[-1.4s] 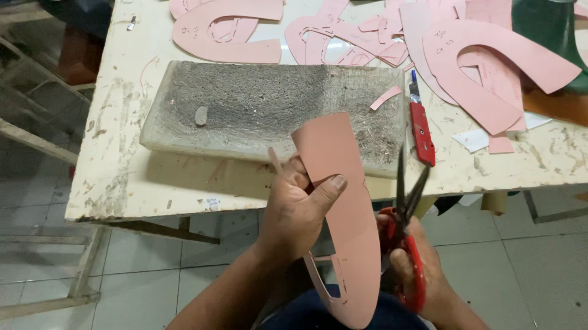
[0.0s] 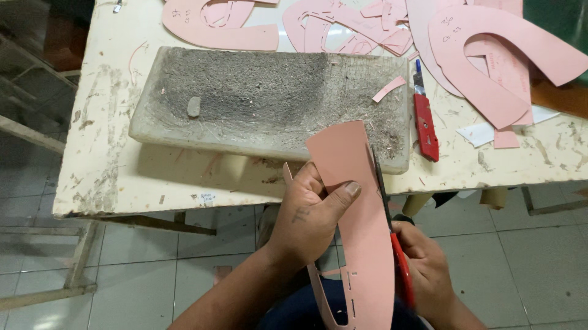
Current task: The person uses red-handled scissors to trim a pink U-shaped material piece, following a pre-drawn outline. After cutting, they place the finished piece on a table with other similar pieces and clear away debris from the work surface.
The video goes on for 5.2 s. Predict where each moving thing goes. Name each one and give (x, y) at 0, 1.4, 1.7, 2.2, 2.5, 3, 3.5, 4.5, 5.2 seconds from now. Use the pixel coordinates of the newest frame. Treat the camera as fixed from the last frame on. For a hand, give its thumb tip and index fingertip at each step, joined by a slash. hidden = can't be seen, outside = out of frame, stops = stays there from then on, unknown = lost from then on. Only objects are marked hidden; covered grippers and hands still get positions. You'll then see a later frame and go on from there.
red-handled scissors: (392, 234) (385, 236) (392, 227) (393, 229) (403, 221) (410, 221) (438, 245) (453, 282) (529, 264)
pink U-shaped pattern piece: (363, 229) (355, 254) (370, 260) (369, 263) (384, 267) (393, 268) (390, 269) (384, 287) (414, 293)
left hand: (355, 185)/(357, 174) (336, 189)/(343, 172) (352, 197)/(357, 178) (353, 199)/(359, 181) (371, 204)/(376, 189) (379, 205)/(383, 189) (355, 191)/(354, 164) (424, 247)/(425, 217) (468, 255)/(444, 204)
right hand: (387, 250)/(377, 235) (380, 252)/(368, 240) (383, 246)/(373, 229) (390, 252)/(377, 242) (395, 240)/(386, 228) (408, 244)/(394, 231) (433, 272)/(417, 234) (460, 314)/(434, 274) (467, 287)/(469, 260)

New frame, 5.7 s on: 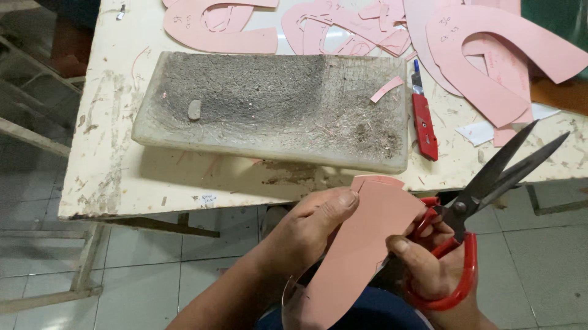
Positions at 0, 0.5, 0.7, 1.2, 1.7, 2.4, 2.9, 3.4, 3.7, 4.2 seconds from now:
red-handled scissors: (459, 215) (442, 211) (439, 209) (425, 203) (380, 239) (407, 238) (407, 237) (400, 237) (390, 233) (420, 236)
pink U-shaped pattern piece: (354, 252) (349, 273) (349, 272) (339, 233) (324, 228) (350, 242) (351, 243) (351, 247) (346, 244) (368, 249)
left hand: (352, 195)/(386, 197) (371, 219)/(387, 207) (369, 221)/(381, 212) (331, 172)/(344, 168) (288, 175)/(297, 143) (347, 213)/(367, 184) (342, 219)/(356, 182) (339, 231)/(359, 202) (353, 247)/(365, 215) (378, 260)/(380, 211)
right hand: (400, 243)/(400, 212) (391, 243)/(396, 218) (389, 241)/(389, 225) (382, 237)/(392, 207) (367, 279)/(359, 238) (378, 274)/(382, 242) (379, 269)/(386, 239) (378, 269)/(384, 239) (368, 263)/(377, 233) (392, 265)/(395, 230)

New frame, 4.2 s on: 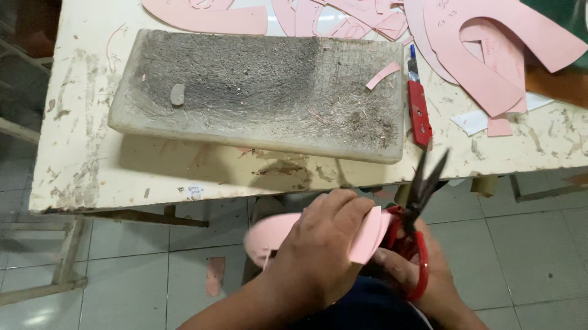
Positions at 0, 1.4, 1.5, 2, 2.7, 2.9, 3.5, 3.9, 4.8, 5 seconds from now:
red-handled scissors: (409, 225) (389, 243) (387, 243) (379, 241) (380, 240) (379, 240) (380, 241) (380, 244) (379, 248) (382, 250)
pink U-shaped pattern piece: (360, 238) (298, 251) (295, 251) (287, 247) (287, 245) (286, 246) (285, 245) (283, 246) (278, 249) (280, 250)
left hand: (369, 249)/(373, 201) (345, 214)/(353, 206) (342, 212)/(345, 207) (333, 209)/(340, 189) (333, 208)/(343, 197) (334, 208)/(342, 197) (330, 211)/(350, 201) (328, 213)/(348, 202) (321, 216)/(335, 206) (322, 217)/(338, 206)
right hand: (381, 253)/(385, 218) (400, 272)/(380, 240) (389, 270)/(377, 240) (380, 274)/(373, 240) (378, 270)/(371, 238) (377, 270)/(370, 238) (380, 270)/(371, 240) (379, 271)/(373, 242) (378, 277)/(377, 252) (381, 282)/(381, 255)

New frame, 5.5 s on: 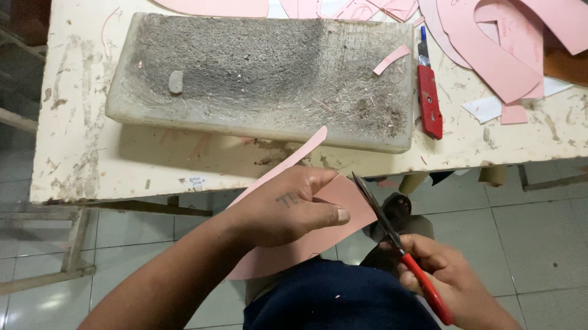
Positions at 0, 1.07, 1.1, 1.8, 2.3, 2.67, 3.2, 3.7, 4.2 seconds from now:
red-handled scissors: (398, 246) (417, 238) (414, 240) (405, 233) (400, 235) (396, 233) (396, 236) stops
pink U-shaped pattern piece: (300, 248) (218, 182) (214, 181) (328, 238) (343, 201) (254, 227) (249, 229) (245, 229) (243, 226)
left hand: (343, 216)/(349, 212) (350, 207)/(371, 191) (351, 206)/(372, 190) (332, 181)/(345, 165) (374, 237)/(347, 145) (378, 241)/(364, 187) (380, 249)/(365, 195) (379, 245)/(363, 197) (372, 247)/(363, 199)
right hand: (398, 275)/(391, 249) (420, 276)/(408, 242) (421, 282)/(408, 246) (417, 257)/(385, 233) (405, 273)/(386, 234) (395, 266)/(383, 238) stops

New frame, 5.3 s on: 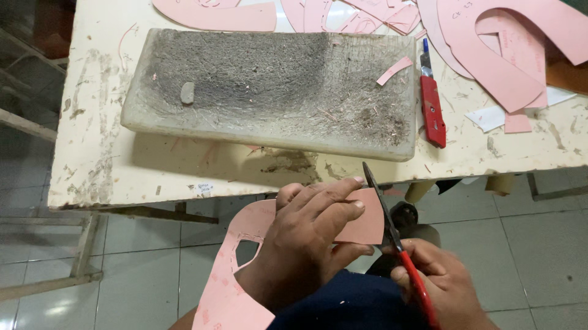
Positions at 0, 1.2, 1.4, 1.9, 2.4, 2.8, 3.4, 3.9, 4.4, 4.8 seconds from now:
red-handled scissors: (397, 244) (457, 199) (452, 193) (446, 195) (480, 212) (475, 199) (462, 197) (455, 187) (440, 182) (439, 192)
pink U-shaped pattern piece: (244, 229) (375, 230) (370, 231) (370, 231) (371, 230) (367, 228) (360, 228) (354, 229) (350, 228) (360, 217)
left hand: (367, 253)/(358, 209) (353, 186)/(390, 172) (349, 183)/(391, 179) (364, 185)/(394, 174) (370, 188)/(364, 139) (368, 184)/(374, 155) (359, 186)/(367, 157) (349, 185)/(361, 159) (342, 184)/(354, 166) (362, 223)/(370, 220)
right hand: (395, 270)/(392, 249) (407, 227)/(416, 191) (400, 219)/(408, 193) (398, 219)/(409, 194) (405, 208)/(432, 189) (401, 199)/(427, 185) (393, 201)/(417, 184) (393, 199)/(414, 181) (384, 199)/(405, 180) (399, 212)/(390, 202)

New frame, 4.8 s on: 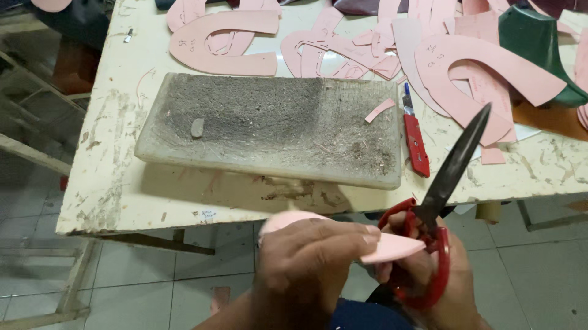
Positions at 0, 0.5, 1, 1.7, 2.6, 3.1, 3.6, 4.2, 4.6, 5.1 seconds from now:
red-handled scissors: (426, 218) (442, 209) (423, 210) (421, 213) (419, 214) (424, 213) (423, 215) stops
pink U-shaped pattern piece: (358, 240) (370, 158) (358, 153) (360, 155) (342, 158) (348, 157) (350, 163) stops
left hand: (361, 243)/(367, 239) (340, 226)/(354, 220) (351, 229)/(360, 229) (354, 235)/(366, 236) (344, 228)/(357, 237) stops
right hand: (393, 236)/(384, 228) (398, 237)/(400, 219) (382, 232)/(386, 219) (381, 233)/(393, 219) (383, 238)/(389, 219) (388, 238)/(391, 221) (387, 240)/(391, 222) (384, 243)/(388, 228) (385, 240)/(388, 227) (385, 237)/(384, 228)

